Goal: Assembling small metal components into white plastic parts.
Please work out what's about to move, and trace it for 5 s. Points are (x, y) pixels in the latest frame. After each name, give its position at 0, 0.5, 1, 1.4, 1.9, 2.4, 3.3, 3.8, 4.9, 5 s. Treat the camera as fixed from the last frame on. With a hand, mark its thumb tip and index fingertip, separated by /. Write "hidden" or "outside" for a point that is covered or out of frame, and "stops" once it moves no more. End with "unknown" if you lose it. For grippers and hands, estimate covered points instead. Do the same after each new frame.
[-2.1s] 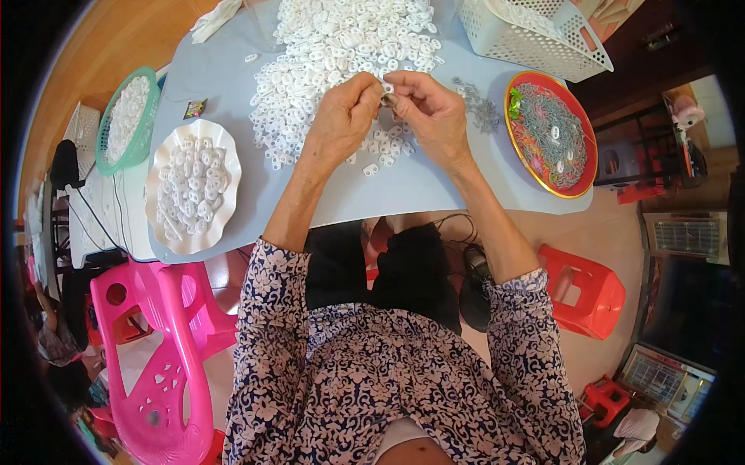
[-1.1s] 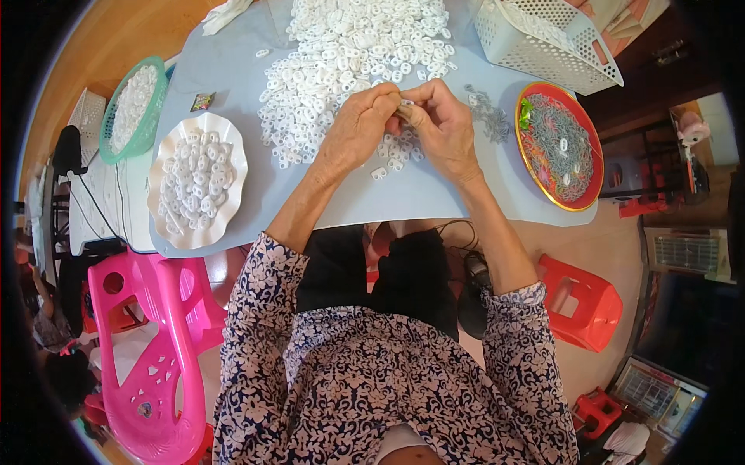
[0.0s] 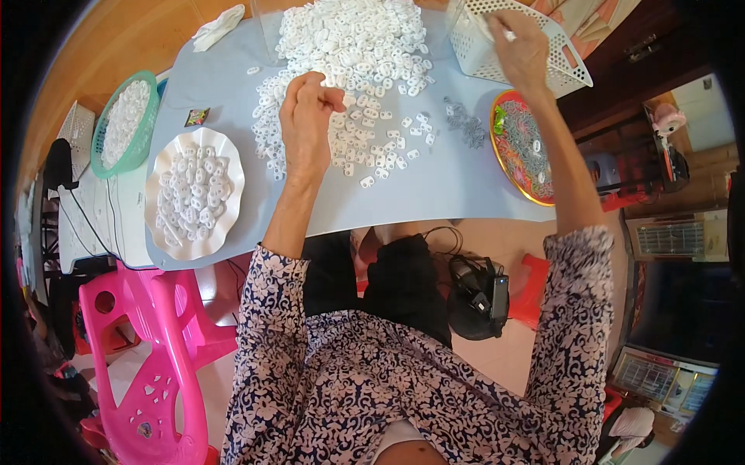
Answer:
left hand: (320, 80)/(331, 77) (328, 83)/(340, 82) (351, 90)/(360, 95) (360, 96)/(367, 101) (370, 102)/(380, 112) (367, 97)/(377, 104) (370, 103)/(377, 107) (370, 104)/(377, 109) (375, 107)/(381, 113) (375, 108)/(381, 113)
right hand: (492, 24)/(491, 17) (388, 104)/(381, 96) (391, 114)/(391, 107) (391, 108)/(392, 108) (386, 101)/(384, 103) (393, 93)/(386, 90) (437, 109)/(434, 106) (446, 127)/(442, 123) (392, 102)/(387, 97) (392, 103)/(387, 96)

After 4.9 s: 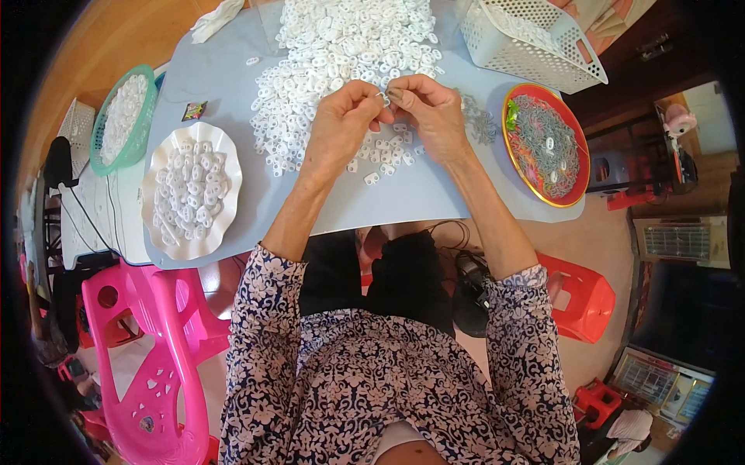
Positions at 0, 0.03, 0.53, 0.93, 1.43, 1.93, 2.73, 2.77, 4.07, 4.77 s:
small metal spring: (385, 98) (384, 98) (386, 96) (386, 95) (389, 98) (389, 99) (399, 85) (396, 86) hidden hidden
left hand: (379, 99)/(385, 105) (379, 99)/(385, 105) (380, 100)/(385, 104) (380, 102)/(384, 106) (387, 107)/(390, 108) (386, 106)/(393, 107) (363, 103)/(364, 98) (363, 106)/(364, 101) (365, 95)/(371, 101) (371, 91)/(378, 102)
right hand: (396, 94)/(391, 88) (396, 94)/(391, 87) (397, 93)/(395, 79) (396, 94)/(395, 80) (397, 94)/(395, 101) (401, 93)/(397, 99) (405, 85)/(399, 84) (404, 85)/(397, 84) (386, 109)/(381, 86) (384, 107)/(382, 83)

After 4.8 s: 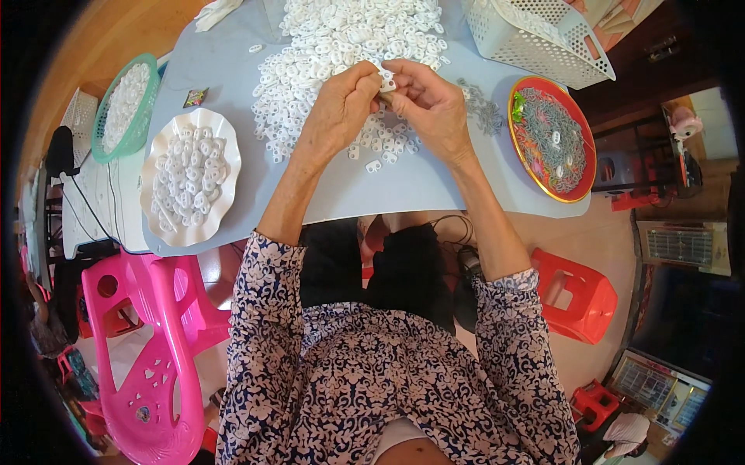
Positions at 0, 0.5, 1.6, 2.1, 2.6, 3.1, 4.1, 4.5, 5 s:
white plastic part: (387, 80) (390, 83) (397, 93) (396, 81) hidden hidden hidden hidden hidden
left hand: (376, 78)/(383, 89) (377, 77)/(380, 93) (383, 87)/(380, 98) (380, 80)/(381, 95) (350, 55)/(367, 71) (352, 58)/(366, 72) (387, 79)/(392, 81) (393, 82)/(401, 85) (396, 81)/(403, 85)
right hand: (388, 95)/(386, 70) (390, 98)/(387, 75) (384, 103)/(392, 90) (394, 90)/(391, 79) (538, 2)/outside (435, 89)/(436, 85) (418, 81)/(418, 81) (412, 84)/(411, 87) (416, 88)/(412, 88)

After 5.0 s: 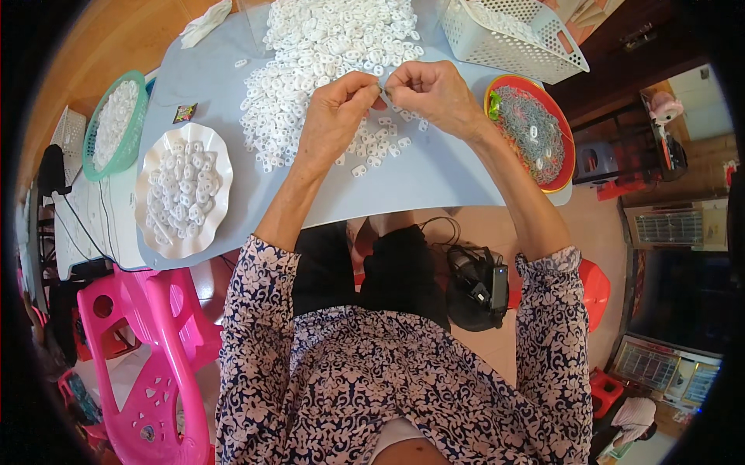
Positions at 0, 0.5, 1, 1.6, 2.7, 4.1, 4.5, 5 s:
left hand: (376, 89)/(383, 92) (375, 90)/(382, 91) (369, 93)/(368, 94) (376, 93)/(380, 93) (377, 96)/(382, 96) (367, 86)/(376, 99) (363, 84)/(375, 97) (309, 71)/(329, 70)
right hand: (395, 94)/(392, 95) (390, 88)/(385, 89) (383, 89)/(380, 95) (392, 79)/(396, 91) (396, 87)/(390, 100) (437, 97)/(435, 90) (379, 96)/(379, 87) (440, 120)/(440, 114)

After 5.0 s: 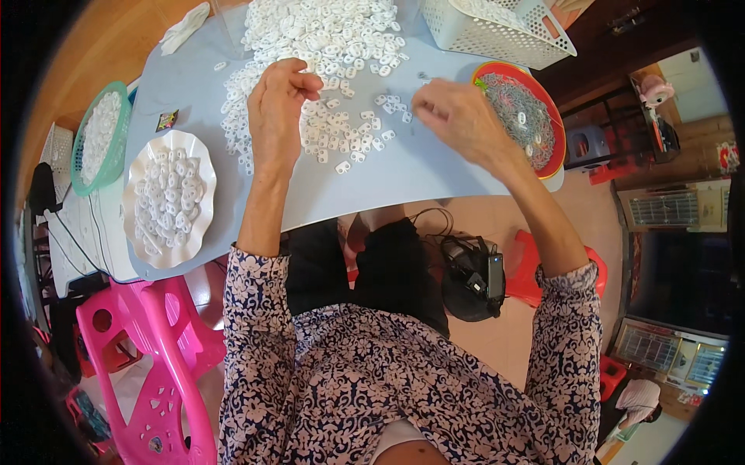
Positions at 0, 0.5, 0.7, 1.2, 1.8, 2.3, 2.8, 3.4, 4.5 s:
left hand: (287, 68)/(308, 65) (285, 64)/(304, 64) (293, 64)/(312, 66) (293, 64)/(314, 66) (299, 68)/(316, 71) (343, 85)/(350, 89) (340, 82)/(352, 93) (317, 73)/(324, 79) (331, 82)/(338, 83)
right hand: (426, 110)/(425, 104) (384, 91)/(385, 87) (361, 95)/(359, 93) (356, 95)/(354, 91) (369, 102)/(367, 95) (365, 77)/(364, 78) (357, 74)/(352, 75) (383, 59)/(378, 56) (396, 77)/(395, 76)

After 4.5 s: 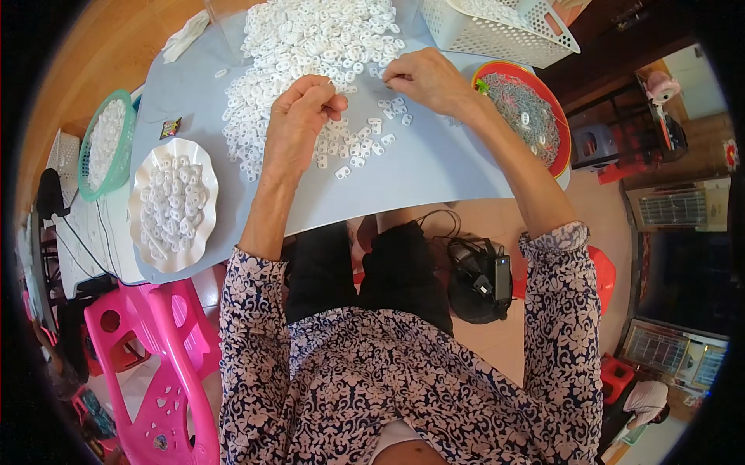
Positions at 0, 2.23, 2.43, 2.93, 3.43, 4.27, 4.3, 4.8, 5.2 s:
small metal spring: hidden (362, 98) (362, 96) (364, 94) (363, 91) (376, 78) stops
left hand: (327, 88)/(333, 90) (356, 103)/(359, 108) (355, 104)/(359, 107) (359, 102)/(359, 103) (352, 96)/(358, 95) (341, 83)/(346, 77) (337, 79)/(342, 74) (328, 93)/(332, 81) (342, 90)/(344, 83)
right hand: (393, 81)/(392, 79) (372, 96)/(368, 86) (370, 97)/(366, 86) (371, 89)/(370, 97) (372, 89)/(369, 91) (379, 81)/(374, 83) stops

